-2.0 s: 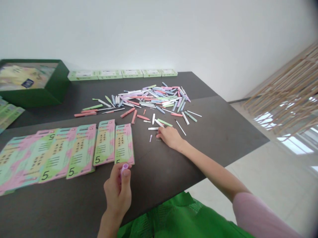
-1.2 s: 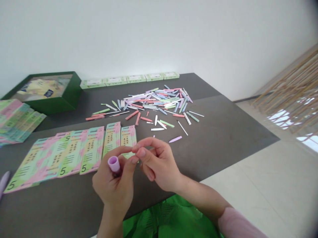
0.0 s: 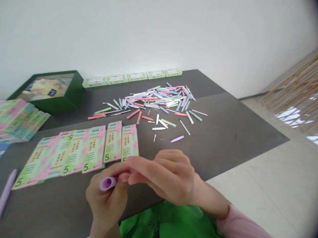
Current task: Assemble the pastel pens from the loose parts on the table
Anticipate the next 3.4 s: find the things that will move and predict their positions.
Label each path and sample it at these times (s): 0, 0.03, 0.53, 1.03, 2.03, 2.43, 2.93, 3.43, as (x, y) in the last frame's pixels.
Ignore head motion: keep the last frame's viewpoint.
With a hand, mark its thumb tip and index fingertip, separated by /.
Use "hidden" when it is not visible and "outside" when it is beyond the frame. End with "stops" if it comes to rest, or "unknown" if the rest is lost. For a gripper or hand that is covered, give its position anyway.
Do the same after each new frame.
lilac pen barrel: (109, 183) (107, 183) (101, 189) (108, 184) (103, 149) (111, 150) (125, 159) (120, 154)
left hand: (125, 174)/(125, 171) (125, 174)/(125, 172) (125, 174)/(127, 175) (128, 173)/(129, 173) (90, 134)/(114, 161) (88, 125)/(106, 140) (119, 152)/(136, 161) (112, 147)/(130, 158)
right hand: (129, 183)/(124, 162) (129, 183)/(125, 164) (131, 178)/(123, 175) unknown

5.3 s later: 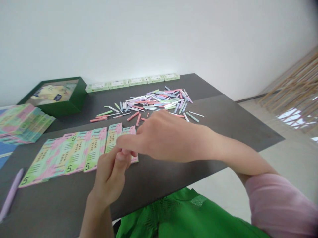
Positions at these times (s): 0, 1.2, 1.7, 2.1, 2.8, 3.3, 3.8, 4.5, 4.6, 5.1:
lilac pen barrel: (122, 153) (91, 141) (125, 149) (132, 147) (147, 136) (146, 114) (147, 141) (138, 115) (141, 114) (148, 136)
left hand: (125, 149)/(122, 171) (60, 123)/(87, 139) (117, 148)/(127, 145) (128, 145)/(132, 133) (105, 165)/(94, 147) (122, 134)/(127, 123) (106, 157)/(114, 147) (118, 130)/(127, 122) (111, 128)/(122, 120) (119, 151)/(130, 153)
right hand: (126, 143)/(130, 152) (128, 125)/(138, 122) (129, 155)/(127, 143) (132, 149)/(130, 141) (144, 135)/(145, 136) (136, 117)/(140, 119) (144, 143)/(144, 143) (130, 114)/(133, 119) (131, 118)/(134, 120) (143, 142)/(144, 140)

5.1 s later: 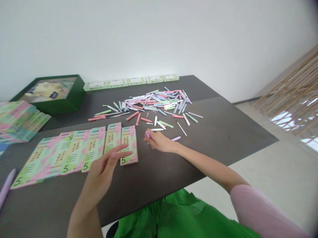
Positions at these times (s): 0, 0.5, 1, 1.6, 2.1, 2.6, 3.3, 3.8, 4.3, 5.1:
lilac pen barrel: (148, 136) (149, 129) (136, 124) (147, 137) (143, 122) (143, 128) (153, 119) (149, 120) (144, 129) (141, 125)
left hand: (120, 150)/(130, 153) (123, 146)/(128, 137) (135, 134)/(138, 129) (121, 145)/(126, 140) (130, 124)/(132, 113) (112, 131)/(121, 124) (109, 138)/(117, 128) (115, 136)/(126, 135) (116, 129)/(123, 126) (138, 128)/(137, 119)
right hand: (142, 142)/(143, 140) (141, 130)/(144, 134) (121, 129)/(138, 126) (143, 143)/(144, 139) (134, 122)/(141, 126) (139, 133)/(139, 130) (142, 119)/(140, 122) (144, 119)/(143, 120) (140, 134)/(142, 131) (136, 128)/(138, 125)

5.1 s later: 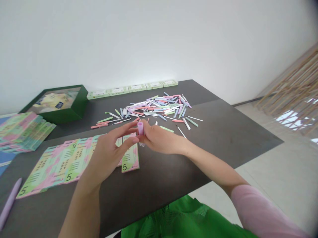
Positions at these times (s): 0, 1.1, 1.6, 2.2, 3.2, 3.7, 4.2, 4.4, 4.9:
lilac pen barrel: (141, 132) (128, 144) (133, 143) (136, 140) (146, 147) (143, 150) (140, 153) (144, 140) (144, 140)
white ink refill: (182, 133) (182, 133) (182, 133) (184, 133) (175, 106) (176, 126) (176, 148) (234, 123) hidden
left hand: (138, 136)/(137, 126) (127, 139)/(127, 136) (134, 137)/(132, 137) (139, 135)/(136, 131) (146, 145)/(147, 140) unknown
right hand: (136, 135)/(138, 132) (147, 151)/(140, 134) (180, 133)/(181, 130) (177, 136)/(178, 133) (158, 125)/(163, 126) unknown

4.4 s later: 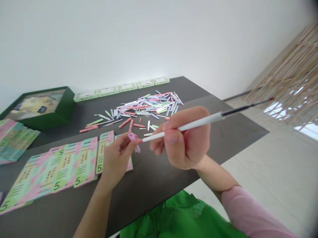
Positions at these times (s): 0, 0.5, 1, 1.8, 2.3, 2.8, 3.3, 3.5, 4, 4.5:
lilac pen barrel: (134, 141) (136, 141) (137, 141) (128, 152) (125, 160) (128, 159) (119, 164) (117, 165) (116, 163) (118, 159)
small lilac pen plunger: hidden (143, 144) (142, 138) (142, 138) (142, 138) (142, 138) (142, 138) (142, 138) (140, 137) (126, 152)
white ink refill: hidden (196, 121) (194, 121) (167, 136) (153, 153) (180, 131) (179, 134) stops
left hand: (136, 140)/(138, 139) (144, 153)/(140, 148) (141, 145)/(136, 142) (140, 147)/(139, 148) (137, 155)/(129, 155) (128, 158)/(136, 159) (123, 160)/(125, 151) (121, 161)/(125, 152) (121, 160)/(124, 159) (119, 162)/(119, 156)
right hand: (170, 132)/(162, 134) (180, 126)/(181, 127) (182, 125)/(182, 126) (161, 137)/(165, 142) (151, 157)/(154, 154) (179, 134)/(181, 129) (146, 143)/(145, 137) (146, 144)/(145, 138) (143, 141)/(144, 136) (141, 141)/(134, 147)

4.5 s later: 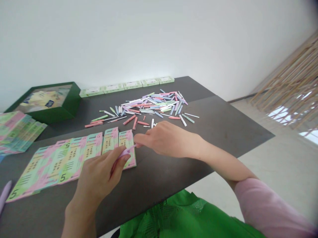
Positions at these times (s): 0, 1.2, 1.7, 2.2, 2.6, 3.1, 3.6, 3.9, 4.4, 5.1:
lilac pen barrel: (124, 153) (121, 149) (100, 141) (103, 134) (126, 136) (126, 145) (144, 140) (144, 134) (136, 128) (142, 134)
left hand: (126, 156)/(125, 151) (119, 151)/(126, 165) (87, 120)/(99, 139) (79, 120)/(98, 126) (119, 128)/(130, 130) (125, 138)/(130, 130) (110, 151)/(100, 137) (113, 149)/(103, 133) (118, 127)/(121, 113) (122, 137)/(123, 124)
right hand: (148, 137)/(141, 143) (110, 155)/(129, 146) (118, 111)/(129, 115) (137, 141)/(137, 139) (136, 143)/(124, 129) (123, 150)/(124, 141) (140, 143)/(142, 139) (140, 135)/(142, 136) (130, 132)/(135, 131) (138, 138)/(140, 137)

